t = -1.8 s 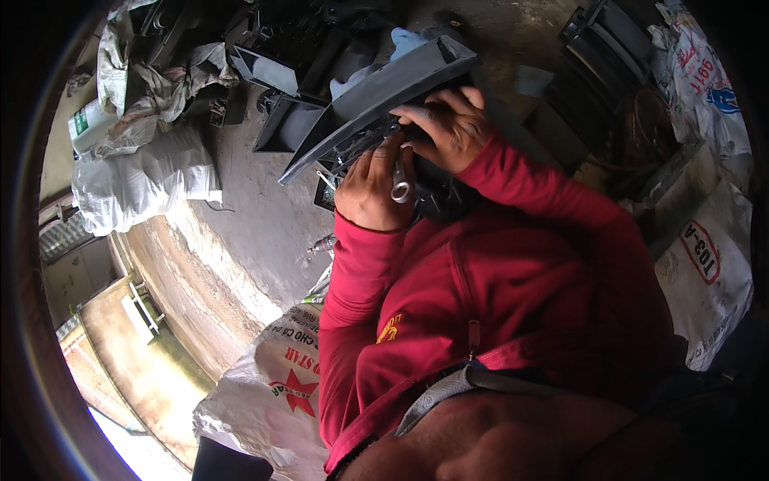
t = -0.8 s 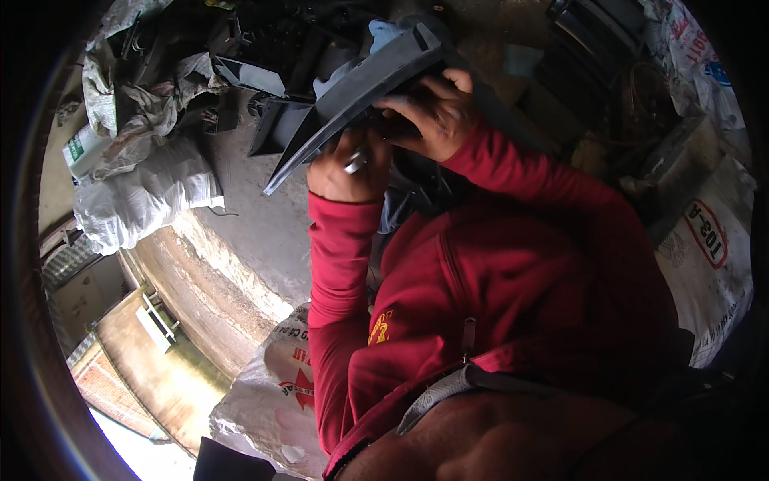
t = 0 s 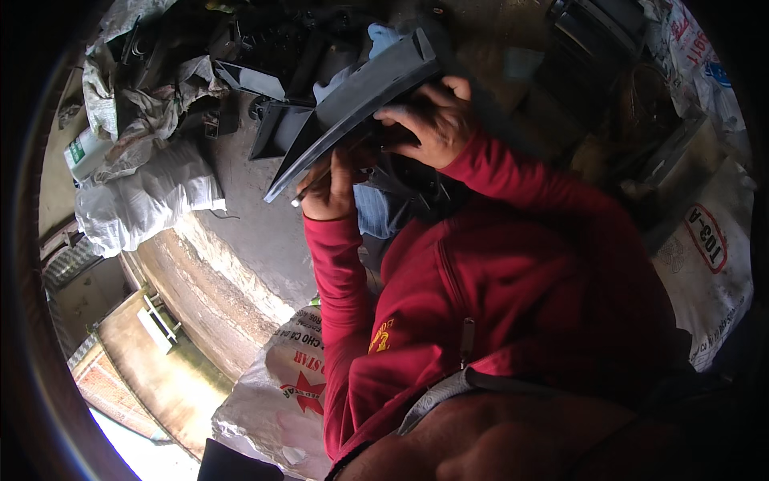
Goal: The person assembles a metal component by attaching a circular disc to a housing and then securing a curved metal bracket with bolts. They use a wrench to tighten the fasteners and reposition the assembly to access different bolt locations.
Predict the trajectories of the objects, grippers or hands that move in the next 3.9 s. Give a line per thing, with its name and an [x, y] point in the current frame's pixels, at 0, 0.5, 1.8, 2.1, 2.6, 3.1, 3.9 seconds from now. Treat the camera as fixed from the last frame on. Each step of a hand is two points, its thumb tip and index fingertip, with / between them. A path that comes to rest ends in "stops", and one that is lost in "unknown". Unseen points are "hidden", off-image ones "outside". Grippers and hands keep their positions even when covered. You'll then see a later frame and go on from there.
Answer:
silver combination wrench: [315, 184] [314, 192] [312, 209] [373, 174] [302, 197] [397, 152] [388, 169]
left hand: [345, 149]/[355, 137] [329, 157]/[348, 141] [332, 166]/[341, 155] [372, 145]/[370, 136] [311, 164]/[336, 149] [384, 138]/[376, 133] [383, 146]/[372, 140]

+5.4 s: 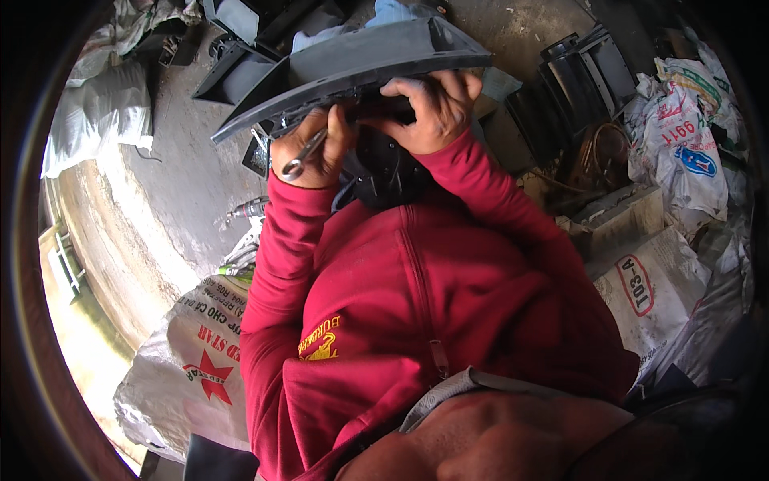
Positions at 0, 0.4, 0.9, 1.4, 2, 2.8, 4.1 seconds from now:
dark metal housing assembly with curved bracket: [358, 77] [355, 73] [350, 69] [355, 75] [359, 72] [365, 74] [423, 31]
silver combination wrench: [308, 152] [275, 150] [391, 137] [298, 158] [284, 154] [321, 155] [258, 96]
left hand: [341, 114]/[344, 112] [301, 114]/[321, 106] [374, 112]/[365, 106] [334, 113]/[339, 107] [314, 118]/[330, 113] [348, 112]/[345, 100] [274, 87]/[287, 73]
right hand: [366, 117]/[387, 90] [367, 115]/[390, 93] [372, 114]/[385, 87] [363, 118]/[384, 95] [370, 118]/[391, 96] [365, 119]/[386, 93] [482, 12]/[466, 3]

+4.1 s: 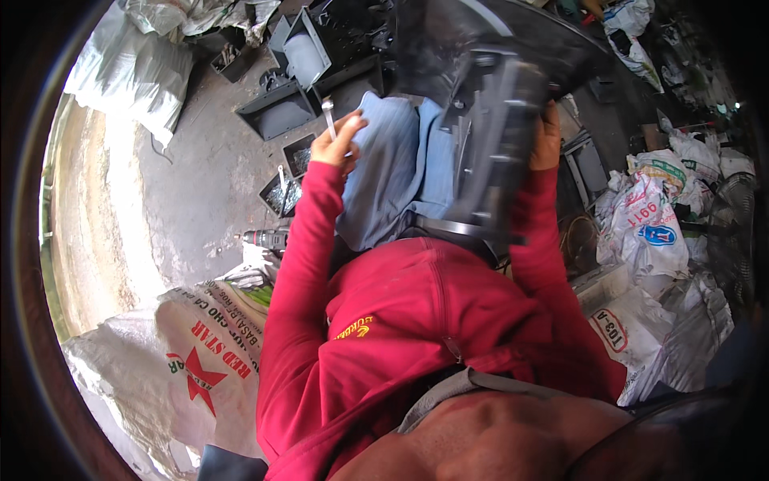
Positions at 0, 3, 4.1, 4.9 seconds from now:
dark metal housing assembly with curved bracket: [495, 114] [424, 154] [429, 121] [432, 123]
silver combination wrench: [330, 123] [276, 183] [420, 144] [429, 148]
left hand: [352, 120]/[357, 115] [284, 192]/[277, 196] [412, 150]/[419, 127] [414, 150]/[423, 134]
right hand: [532, 110]/[523, 103] [432, 170]/[437, 149] [429, 167]/[440, 148] [430, 168]/[443, 156]

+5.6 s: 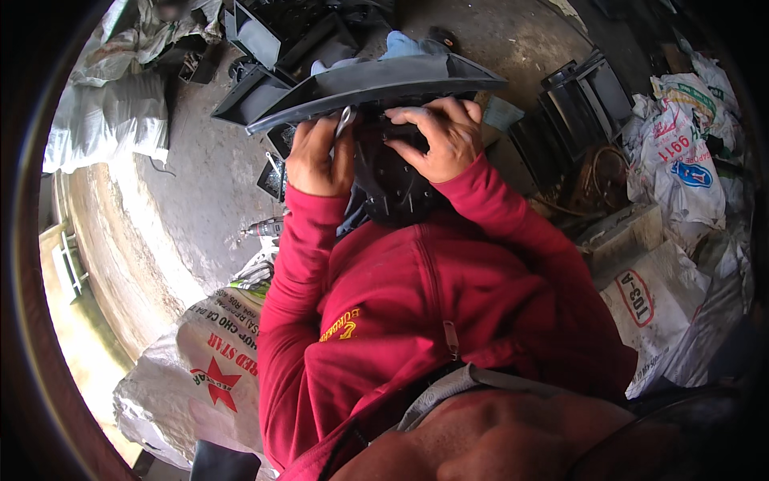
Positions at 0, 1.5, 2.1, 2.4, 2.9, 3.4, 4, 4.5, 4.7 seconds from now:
silver combination wrench: [341, 127] [359, 170] [364, 174] [365, 173] [364, 172] [355, 160] [360, 168] [354, 161] [354, 160]
left hand: [343, 134]/[345, 116] [371, 159]/[370, 125] [368, 162]/[368, 121] [372, 161]/[370, 117] [367, 158]/[369, 115] [360, 159]/[365, 120] [361, 153]/[364, 116] [363, 154]/[366, 117] [361, 153]/[359, 117]
right hand: [394, 141]/[397, 117] [397, 143]/[396, 117] [396, 142]/[395, 115] [394, 142]/[391, 115] [396, 142]/[390, 113] [394, 146]/[394, 114] [394, 143]/[390, 111] [395, 143]/[391, 102] [395, 143]/[392, 103]

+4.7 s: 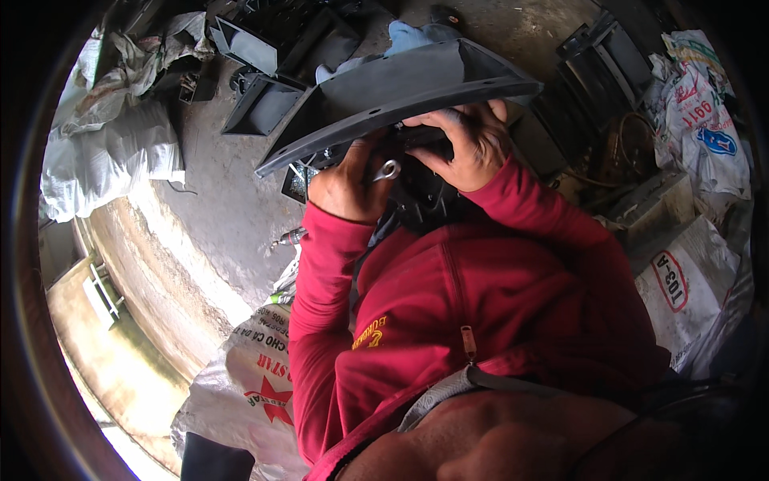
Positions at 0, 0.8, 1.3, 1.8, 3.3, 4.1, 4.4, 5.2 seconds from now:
dark metal housing assembly with curved bracket: [393, 103] [393, 105] [391, 101] [390, 103] [390, 92] [389, 91] [387, 90] [378, 97]
silver combination wrench: [380, 174] [392, 183] [384, 176] [373, 176] [366, 179] [299, 202] [352, 176] [270, 206]
left hand: [386, 165]/[377, 127] [393, 169]/[391, 128] [393, 166]/[385, 128] [376, 167]/[379, 130] [395, 141]/[389, 131] [332, 156]/[340, 139] [383, 138]/[376, 133] [281, 174]/[309, 165]
right hand: [420, 149]/[411, 111] [421, 149]/[411, 112] [419, 145]/[411, 111] [418, 145]/[413, 110] [410, 147]/[406, 109] [404, 143]/[406, 106] stops

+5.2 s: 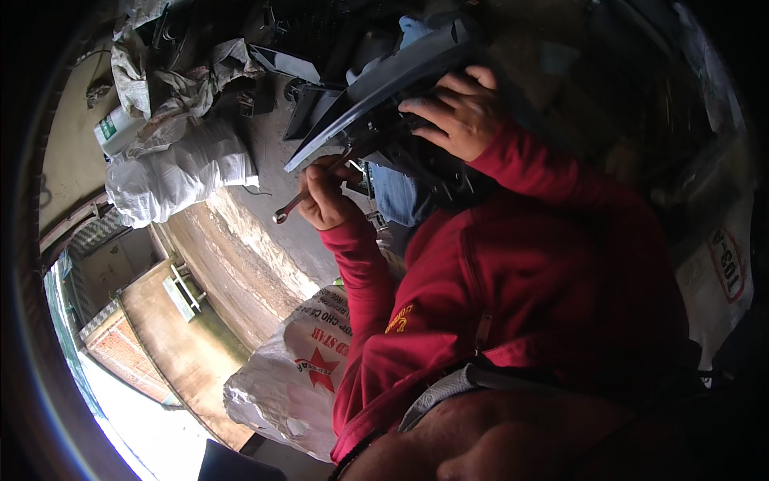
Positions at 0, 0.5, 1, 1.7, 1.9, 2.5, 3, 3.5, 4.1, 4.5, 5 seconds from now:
dark metal housing assembly with curved bracket: [382, 91] [397, 110] [410, 108] [406, 102] [396, 100] [389, 86] stops
silver combination wrench: [305, 194] [345, 176] [358, 163] [331, 178] [358, 188] [398, 114] [398, 110] [392, 148] [392, 142] [407, 147] [406, 146]
left hand: [309, 168]/[337, 158] [355, 176]/[356, 179] [382, 169]/[376, 171] [351, 172]/[348, 168] [373, 169]/[363, 162] [400, 118]/[390, 92] [394, 113]/[395, 84] [405, 150]/[390, 118] [407, 147]/[392, 118] [408, 147]/[394, 120] [414, 148]/[395, 115]
right hand: [420, 127]/[404, 106] [435, 125]/[421, 109] [437, 131]/[425, 108] [438, 129]/[416, 110] [436, 130]/[410, 104] [421, 135]/[411, 105] [419, 129]/[407, 102] [420, 132]/[395, 102] [422, 125]/[394, 106] [426, 130]/[395, 105] [428, 131]/[398, 106]

